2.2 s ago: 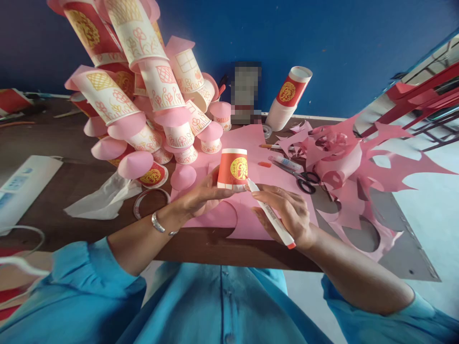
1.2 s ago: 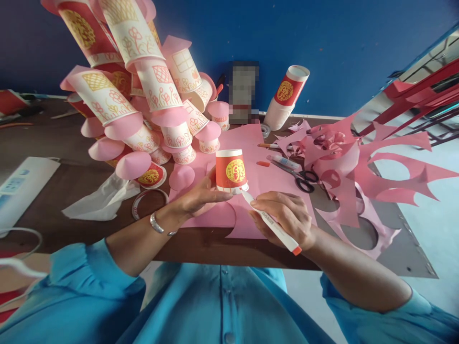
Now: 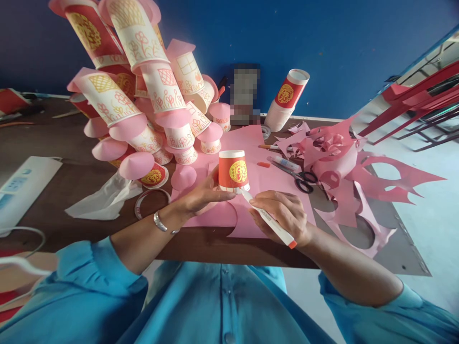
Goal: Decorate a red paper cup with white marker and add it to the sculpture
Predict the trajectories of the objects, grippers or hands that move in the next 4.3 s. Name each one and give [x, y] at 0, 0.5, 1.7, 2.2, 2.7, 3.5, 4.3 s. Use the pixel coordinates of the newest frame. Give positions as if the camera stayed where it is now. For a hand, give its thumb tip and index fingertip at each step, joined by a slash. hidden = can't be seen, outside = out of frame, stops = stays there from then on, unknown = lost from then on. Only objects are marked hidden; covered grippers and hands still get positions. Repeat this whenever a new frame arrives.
white marker with red end: [272, 222] [273, 226] [273, 223] [273, 217] [279, 166] [273, 179] [282, 205]
red marker cap: [263, 164] [263, 164] [263, 164] [263, 164] [263, 164] [259, 173] [222, 179]
left hand: [240, 196]/[242, 163] [231, 188]/[238, 167] [241, 192]/[241, 162] [231, 186]/[237, 171] [239, 191]/[230, 162] [238, 192]/[227, 154] [225, 182]/[229, 181]
right hand: [252, 208]/[250, 207] [254, 213]/[249, 205] [254, 210]/[253, 209] [258, 208]/[253, 202] [270, 167]/[266, 158] [262, 177]/[261, 176] [265, 223]/[255, 198]

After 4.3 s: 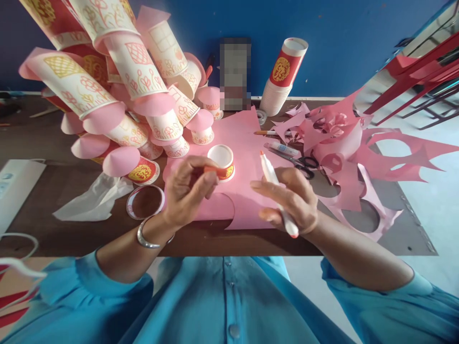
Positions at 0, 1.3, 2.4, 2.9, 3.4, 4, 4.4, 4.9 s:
white marker with red end: [278, 194] [276, 207] [269, 153] stops
red marker cap: [212, 170] [227, 185] [249, 143] stops
white marker with orange end: [275, 133] [275, 133] [275, 133] [282, 134] [273, 131] [241, 174] [249, 185] [244, 185]
orange marker cap: [260, 133] [260, 133] [260, 133] [262, 132] [249, 145] [217, 176] [219, 182] [219, 183]
left hand: [213, 172]/[219, 171] [230, 186]/[230, 190] [223, 172]/[213, 147] [221, 173]/[217, 156] [222, 175]/[223, 163] [225, 181]/[224, 167] [224, 179]/[228, 183] [227, 180]/[229, 184]
right hand: [260, 214]/[248, 187] [256, 208]/[247, 201] [277, 145]/[273, 146] [284, 140]/[281, 133] [268, 135]/[266, 132] [238, 178]/[234, 174] [254, 102]/[242, 82] [247, 107]/[239, 92]

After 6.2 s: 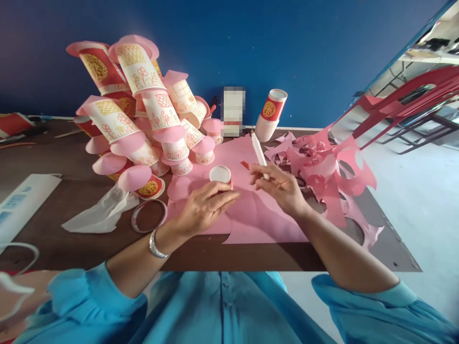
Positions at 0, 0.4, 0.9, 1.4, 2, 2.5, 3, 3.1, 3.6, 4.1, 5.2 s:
white marker with orange end: [260, 155] [253, 162] [250, 159] [247, 160] [286, 164] [277, 179] [269, 210] [265, 218] [262, 220] stops
left hand: [233, 198]/[242, 194] [227, 189]/[209, 161] [228, 182]/[224, 173] [234, 205]/[232, 171] [233, 201]/[227, 173] [234, 204]/[229, 174] [234, 204]/[231, 178] [234, 203]/[232, 178] [236, 207]/[232, 176] [234, 210]/[231, 174] [234, 211]/[231, 171]
right hand: [254, 181]/[248, 170] [247, 179]/[242, 179] [231, 202]/[236, 167] [232, 204]/[237, 167] [290, 167]/[290, 166] [269, 180]/[273, 181] [247, 206]/[244, 204] [245, 211]/[241, 210] [242, 208]/[241, 210] stops

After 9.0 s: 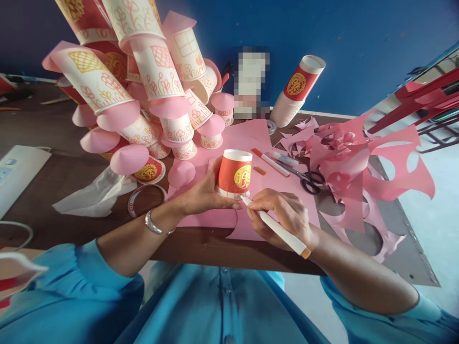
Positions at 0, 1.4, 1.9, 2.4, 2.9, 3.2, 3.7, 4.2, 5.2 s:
left hand: [248, 210]/[245, 162] [239, 195]/[239, 152] [240, 201]/[235, 154] [241, 197]/[237, 159] [241, 201]/[238, 159] stops
right hand: [250, 207]/[251, 212] [256, 203]/[255, 201] [253, 208]/[251, 207] [252, 210]/[250, 212] [253, 209]/[249, 213] [253, 211]/[250, 216] [253, 209]/[251, 212] [253, 209]/[251, 213] [255, 209]/[254, 215]

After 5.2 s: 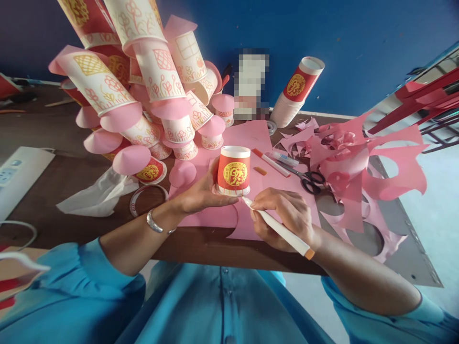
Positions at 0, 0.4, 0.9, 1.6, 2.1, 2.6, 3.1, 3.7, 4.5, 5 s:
left hand: [242, 202]/[239, 161] [241, 200]/[238, 159] [240, 199]/[238, 159] [237, 195]/[240, 158] [236, 201]/[242, 160] [234, 204]/[242, 179] [233, 202]/[240, 178] [235, 200]/[240, 158] stops

